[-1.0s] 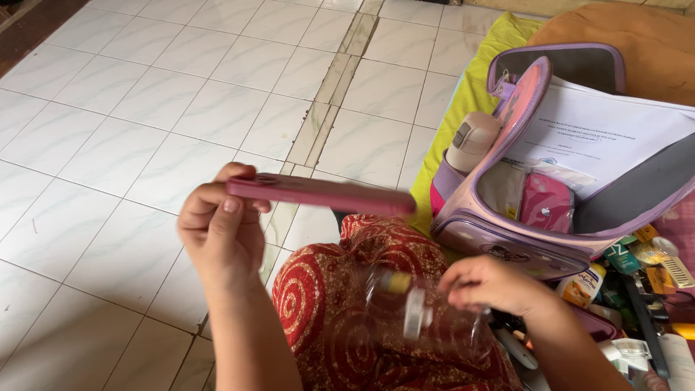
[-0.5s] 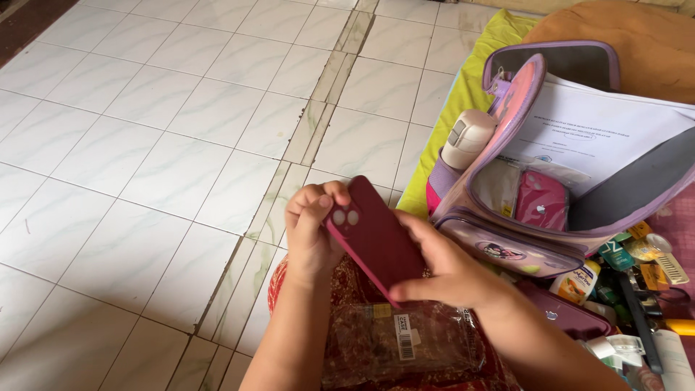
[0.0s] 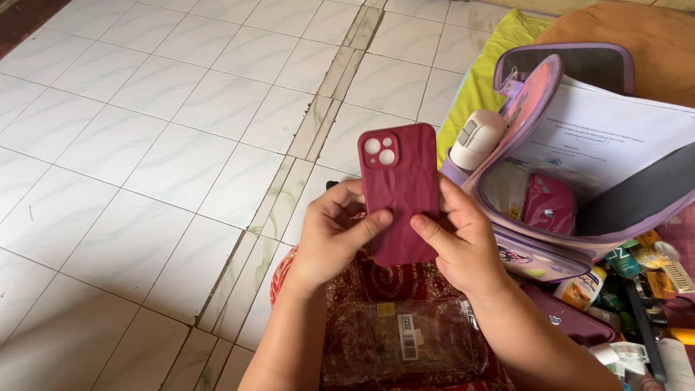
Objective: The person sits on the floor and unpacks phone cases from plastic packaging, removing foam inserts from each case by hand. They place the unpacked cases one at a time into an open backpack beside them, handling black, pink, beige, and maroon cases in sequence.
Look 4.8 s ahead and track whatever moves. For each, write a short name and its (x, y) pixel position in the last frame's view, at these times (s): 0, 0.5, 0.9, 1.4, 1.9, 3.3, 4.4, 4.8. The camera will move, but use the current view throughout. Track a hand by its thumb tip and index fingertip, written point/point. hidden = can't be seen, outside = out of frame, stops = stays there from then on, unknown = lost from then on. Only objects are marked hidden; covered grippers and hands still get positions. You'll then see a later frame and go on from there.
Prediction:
maroon textured phone case: (401, 193) (399, 214) (381, 231) (389, 220) (394, 226) (382, 203) (371, 193) (374, 192)
white foam insert: hidden hidden hidden hidden hidden (382, 203) (497, 152) (491, 159)
left hand: (385, 213)/(384, 191) (360, 207)/(365, 207) (320, 167)/(334, 171) (419, 231)/(361, 160) (395, 189)/(357, 151) (355, 199)/(381, 201) (341, 192)/(355, 184) (343, 192)/(357, 182)
right hand: (414, 220)/(417, 168) (411, 237)/(411, 181) (401, 255)/(403, 196) (402, 254)/(434, 175) (402, 251)/(449, 175) (391, 270)/(404, 179) (501, 189)/(523, 153) (501, 191)/(506, 159)

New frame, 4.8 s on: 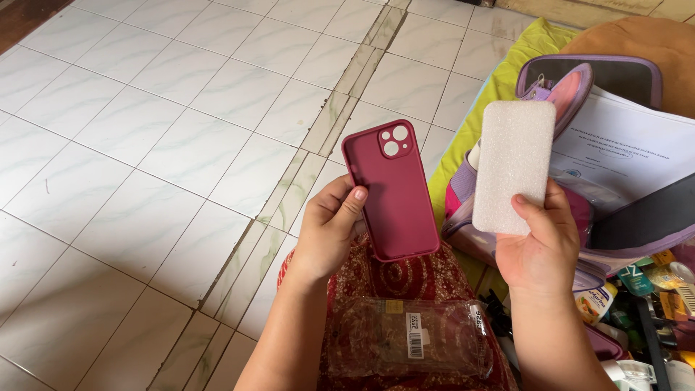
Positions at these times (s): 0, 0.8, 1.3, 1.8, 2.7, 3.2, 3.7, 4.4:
maroon textured phone case: (391, 191) (363, 220) (368, 216) (386, 227) (380, 228) (353, 203) (356, 197) (363, 201)
white foam insert: (514, 167) (518, 164) (518, 315) (449, 337) (392, 333) (472, 350) (460, 354) (444, 273)
left hand: (360, 189)/(374, 180) (368, 174)/(423, 194) (378, 174)/(426, 193) (397, 176)/(467, 216) (404, 195)/(439, 208) (346, 149)/(412, 177) (354, 160)/(417, 184) (379, 180)/(388, 166)
right hand: (521, 201)/(529, 168) (519, 206)/(522, 177) (540, 272)/(497, 250) (465, 301)/(460, 267) (392, 272)/(376, 245) (466, 301)/(436, 269) (453, 357)/(438, 325) (468, 272)/(464, 260)

